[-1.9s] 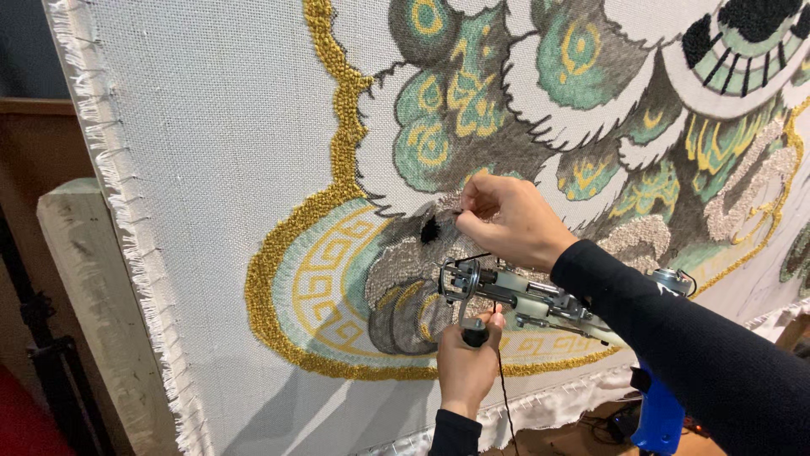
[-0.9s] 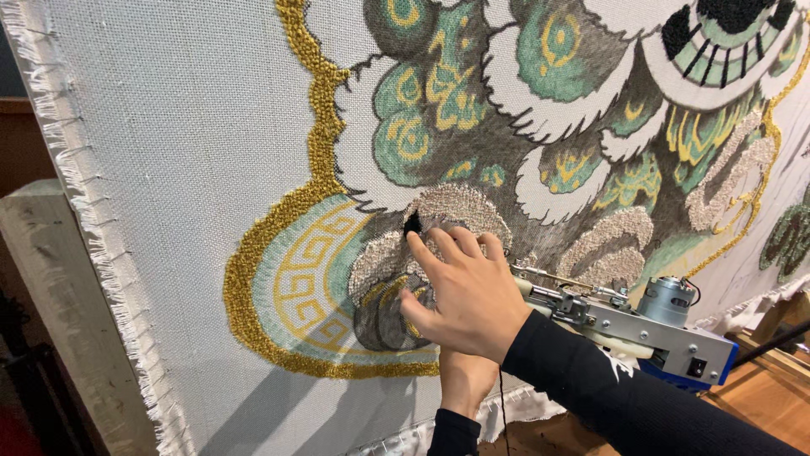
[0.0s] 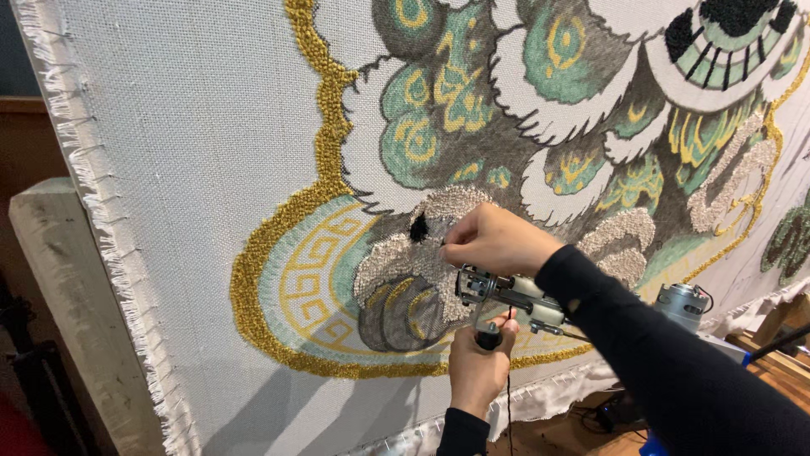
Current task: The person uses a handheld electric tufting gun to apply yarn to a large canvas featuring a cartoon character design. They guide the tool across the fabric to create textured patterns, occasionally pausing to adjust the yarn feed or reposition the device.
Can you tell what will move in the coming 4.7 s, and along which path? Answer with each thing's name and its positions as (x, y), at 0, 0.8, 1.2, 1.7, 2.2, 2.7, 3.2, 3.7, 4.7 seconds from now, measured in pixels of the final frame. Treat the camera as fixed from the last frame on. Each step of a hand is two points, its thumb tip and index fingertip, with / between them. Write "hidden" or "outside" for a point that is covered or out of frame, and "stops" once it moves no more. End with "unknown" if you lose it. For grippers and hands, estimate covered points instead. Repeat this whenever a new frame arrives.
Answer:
electric tufting gun with blue handle: (557, 314) (679, 305) (674, 293) (689, 303) (697, 304) (667, 311) (649, 302) (640, 299) (577, 296)
left hand: (514, 322)/(512, 317) (542, 309)/(546, 315) (548, 311)/(554, 325) (557, 321)/(559, 325) (552, 328)/(551, 336) (523, 302)/(518, 321) (505, 296)/(503, 318) (501, 295)/(497, 313) (457, 275)/(457, 294)
right hand: (443, 256)/(452, 260) outside/(808, 254) (799, 352)/(719, 364) (770, 352)/(722, 370) (788, 354)/(720, 380) (729, 376)/(686, 385) (704, 369)/(663, 378) (695, 360)/(665, 378) (600, 351)/(594, 383)

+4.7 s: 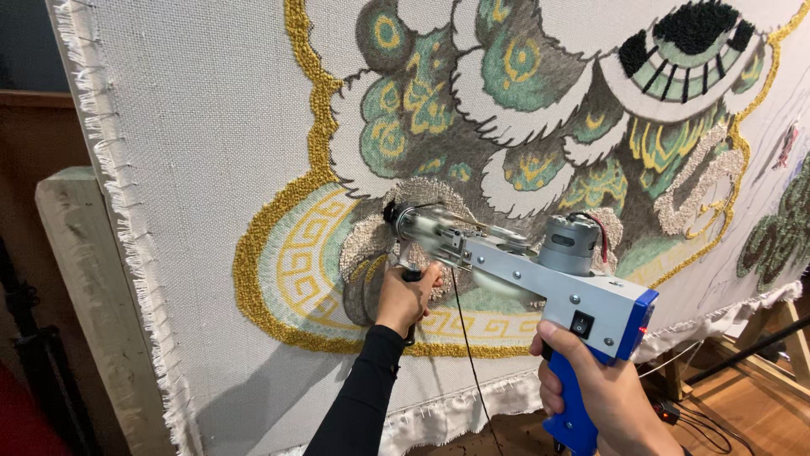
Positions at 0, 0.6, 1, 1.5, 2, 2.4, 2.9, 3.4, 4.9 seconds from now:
electric tufting gun with blue handle: (534, 280) (541, 271) (543, 270) (545, 268) (574, 266) (628, 276) (598, 281) (593, 280) (542, 268)
left hand: (436, 264)/(437, 281) (440, 258)/(434, 281) (441, 256)/(436, 282) (441, 253)/(438, 277) (468, 269)/(469, 265) (498, 273)/(503, 280) (488, 295)/(493, 296) (485, 300)/(487, 308) (449, 270)/(450, 282)
right hand: (542, 320)/(538, 348) (545, 314)/(535, 343) (547, 311)/(535, 342) (549, 312)/(538, 340) (608, 321)/(576, 329) (672, 334)/(621, 339) (650, 338)/(608, 349) (640, 336)/(602, 347) (558, 313)/(547, 336)

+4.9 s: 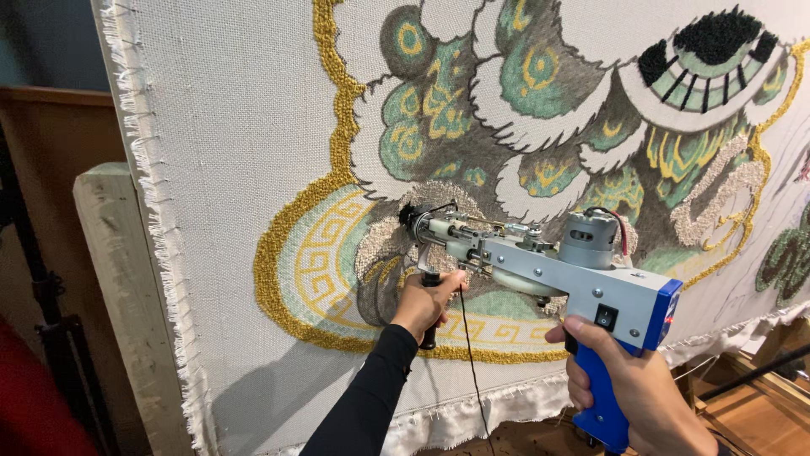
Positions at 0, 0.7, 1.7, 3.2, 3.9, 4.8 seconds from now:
electric tufting gun with blue handle: (554, 275) (551, 277) (559, 271) (607, 278) (631, 296) (606, 290)
left hand: (460, 274)/(461, 286) (452, 263)/(454, 282) (455, 257)/(453, 276) (499, 281)/(501, 284) (503, 295)/(501, 299) (497, 308)/(497, 315)
right hand: (570, 320)/(558, 342) (564, 316)/(552, 342) (569, 313)/(558, 336) (654, 331)/(611, 338) (684, 356)/(623, 354) (655, 344)/(612, 353)

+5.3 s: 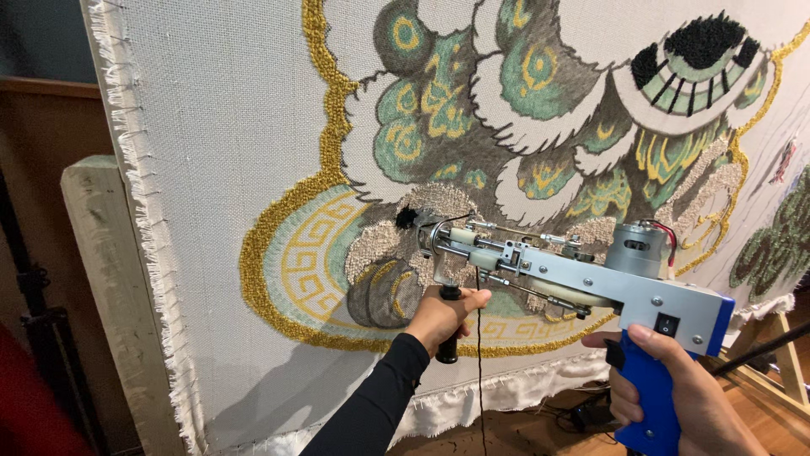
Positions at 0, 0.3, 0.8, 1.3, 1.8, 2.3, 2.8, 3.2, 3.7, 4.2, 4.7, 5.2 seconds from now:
electric tufting gun with blue handle: (589, 280) (566, 269) (536, 273) (543, 271) (545, 267) (550, 262) (553, 264) (574, 264) (623, 281) (608, 289) (600, 285) (577, 275)
left hand: (487, 294)/(482, 307) (466, 275)/(467, 286) (448, 268)/(447, 282) (448, 264)/(447, 277) (450, 259)/(448, 272) (450, 254)/(449, 260) (452, 256)/(453, 261) (476, 265)/(469, 260) (503, 277)/(501, 285) (498, 292)/(497, 299) (493, 295)/(493, 303) (479, 280)/(481, 291)
right hand: (634, 333)/(593, 341) (593, 316)/(565, 327) (550, 321)/(542, 331) (554, 311)/(538, 339) (559, 308)/(546, 335) (563, 302)/(546, 330) (567, 306)/(550, 332) (605, 315)/(572, 327) (670, 342)/(618, 341) (656, 347)/(609, 351) (646, 340)/(602, 350) (615, 327)/(582, 336)

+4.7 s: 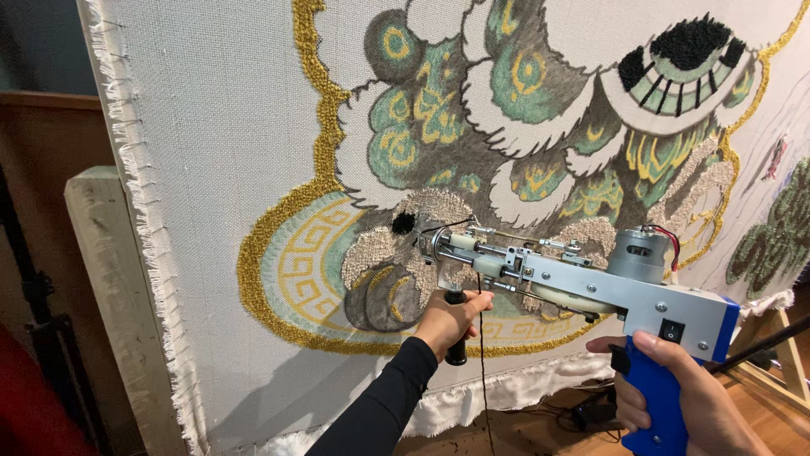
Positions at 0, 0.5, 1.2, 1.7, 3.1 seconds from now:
electric tufting gun with blue handle: (592, 285) (570, 276) (546, 275) (548, 269) (557, 266)
left hand: (488, 297)/(489, 306) (474, 282)/(476, 293) (458, 281)/(458, 291) (452, 267)/(453, 274) (457, 260)/(457, 265)
right hand: (638, 338)/(596, 349) (607, 326)/(576, 336) (567, 321)/(545, 334) (561, 310)/(545, 333) (572, 307)/(554, 330)

